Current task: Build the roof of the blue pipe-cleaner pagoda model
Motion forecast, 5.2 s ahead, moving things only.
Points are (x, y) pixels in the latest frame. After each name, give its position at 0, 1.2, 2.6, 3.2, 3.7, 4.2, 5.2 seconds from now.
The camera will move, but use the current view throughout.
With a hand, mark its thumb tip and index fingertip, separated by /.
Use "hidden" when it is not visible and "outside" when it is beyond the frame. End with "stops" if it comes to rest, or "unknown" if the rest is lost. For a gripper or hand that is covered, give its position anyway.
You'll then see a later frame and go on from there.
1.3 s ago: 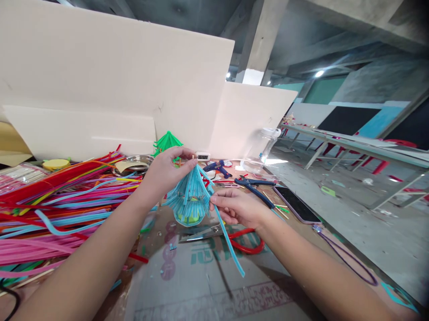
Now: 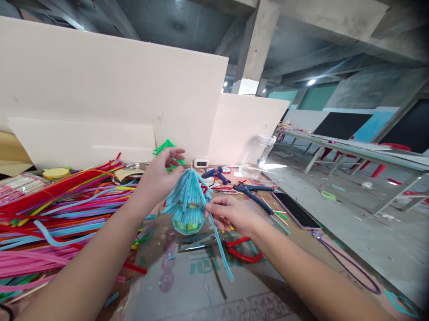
left hand: (184, 165)/(184, 155) (195, 172)/(191, 171) (182, 162)/(176, 170) (200, 174)/(192, 167) (198, 176)/(192, 172) (196, 173)/(192, 171) (197, 177)/(194, 173)
right hand: (205, 205)/(207, 217) (203, 206)/(205, 218) (203, 206)/(205, 218) (204, 206)/(204, 218) (203, 205)/(204, 217) (202, 206)/(203, 217) (197, 211)/(196, 222)

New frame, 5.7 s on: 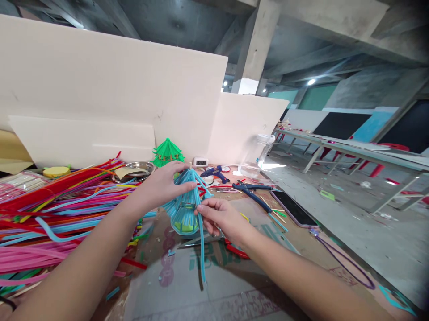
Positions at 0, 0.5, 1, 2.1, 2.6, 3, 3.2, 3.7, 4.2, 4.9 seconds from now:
blue pipe-cleaner pagoda model: (186, 203) (185, 203) (185, 203) (185, 203) (186, 201) (185, 201) (185, 201) (184, 202) (187, 203) (197, 204)
left hand: (198, 183)/(193, 170) (197, 171)/(195, 171) (196, 173)/(194, 170) (194, 170)/(190, 168) (190, 166)/(190, 166) (193, 172)/(188, 167) (194, 172)/(188, 168) (188, 173)/(186, 169) (189, 175)/(187, 171) (183, 178)/(184, 174)
right hand: (196, 206)/(196, 216) (196, 205)/(195, 215) (194, 205)/(195, 214) (195, 205)/(195, 214) (206, 196)/(215, 204) (202, 203)/(208, 213) (202, 203)/(206, 213) (203, 204)/(204, 208) (210, 197)/(212, 206) (209, 217)/(223, 233)

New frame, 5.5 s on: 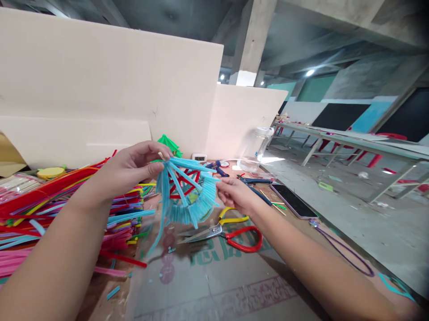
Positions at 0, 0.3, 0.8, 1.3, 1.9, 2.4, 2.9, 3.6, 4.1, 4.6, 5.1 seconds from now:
blue pipe-cleaner pagoda model: (188, 193) (190, 195) (194, 197) (204, 172) (209, 171) (205, 173) (209, 175) (219, 159) (217, 164) (217, 173) (220, 164)
left hand: (164, 164)/(167, 160) (154, 160)/(154, 155) (173, 155)/(173, 151) (174, 154)/(170, 168) (182, 171)/(183, 170) (172, 172)/(172, 170) (185, 182)/(198, 181) (202, 180)/(204, 169) (196, 180)/(197, 169) (209, 175)/(211, 168) (205, 170)/(210, 171)
right hand: (213, 182)/(218, 192) (214, 188)/(214, 190) (207, 188)/(206, 192) (219, 181)/(220, 180) (228, 182)/(224, 178) (224, 180)/(219, 182) (223, 179)/(222, 178) (237, 170)/(236, 166) (229, 178)/(227, 173) (223, 184)/(219, 181) (228, 175)/(228, 172)

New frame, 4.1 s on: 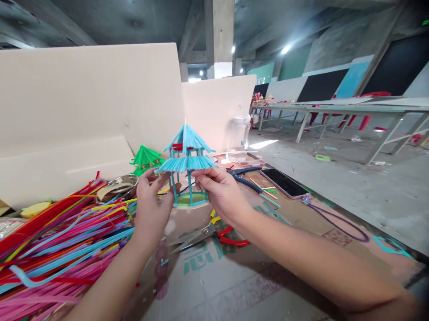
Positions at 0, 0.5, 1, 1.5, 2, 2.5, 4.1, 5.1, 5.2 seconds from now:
blue pipe-cleaner pagoda model: (187, 167) (190, 176) (190, 167) (179, 174) (198, 167) (182, 179) (177, 201) (166, 201) (152, 200)
left hand: (172, 187)/(172, 176) (187, 179)/(187, 171) (180, 175)/(186, 175) unknown
right hand: (198, 180)/(194, 175) (191, 188)/(187, 185) (195, 177)/(195, 174) (187, 192)/(184, 192) (189, 187)/(188, 186) (196, 179)/(194, 176) (203, 214)/(215, 228) (213, 185)/(212, 182) (223, 173)/(225, 174)

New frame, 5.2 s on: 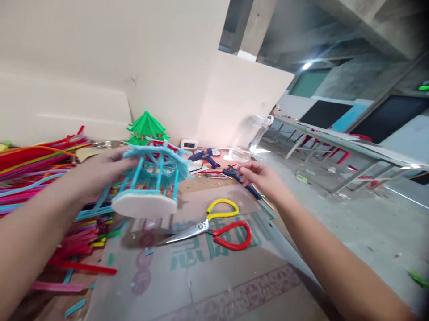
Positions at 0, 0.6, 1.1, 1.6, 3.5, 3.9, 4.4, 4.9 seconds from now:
blue pipe-cleaner pagoda model: (151, 179) (160, 178) (168, 177) (181, 182) (174, 178) (177, 177) (177, 177) (163, 165)
short wooden stick: hidden hidden hidden (196, 187) (228, 186) (226, 188) (224, 191) (222, 194)
right hand: (237, 170)/(237, 172) (249, 177)/(248, 181) (259, 179)/(259, 181) (211, 193)/(207, 192) (239, 188)/(238, 188) (200, 203)/(195, 191) (186, 213)/(181, 196) (226, 179)/(220, 181)

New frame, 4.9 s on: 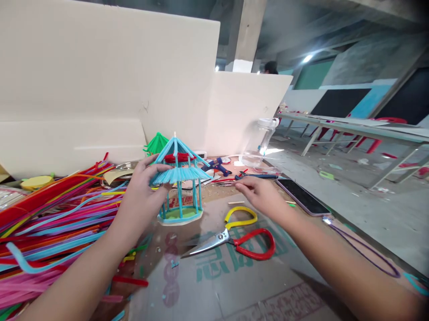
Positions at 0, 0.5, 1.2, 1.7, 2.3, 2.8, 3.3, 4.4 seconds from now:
blue pipe-cleaner pagoda model: (179, 181) (197, 189) (206, 186) (202, 194) (202, 194) (201, 194) (190, 198) (187, 200)
left hand: (169, 180)/(172, 171) (184, 203)/(194, 191) (198, 215)/(200, 204) (187, 155)/(184, 157) (183, 166)/(184, 163) (186, 161)/(187, 153) (197, 165)/(198, 159) (196, 165)/(196, 164)
right hand: (239, 187)/(234, 189) (227, 180)/(221, 168) (218, 174)/(209, 158) (218, 174)/(211, 158) (218, 183)/(209, 178) (215, 190)/(213, 186) (212, 190)/(216, 191) (198, 214)/(208, 221)

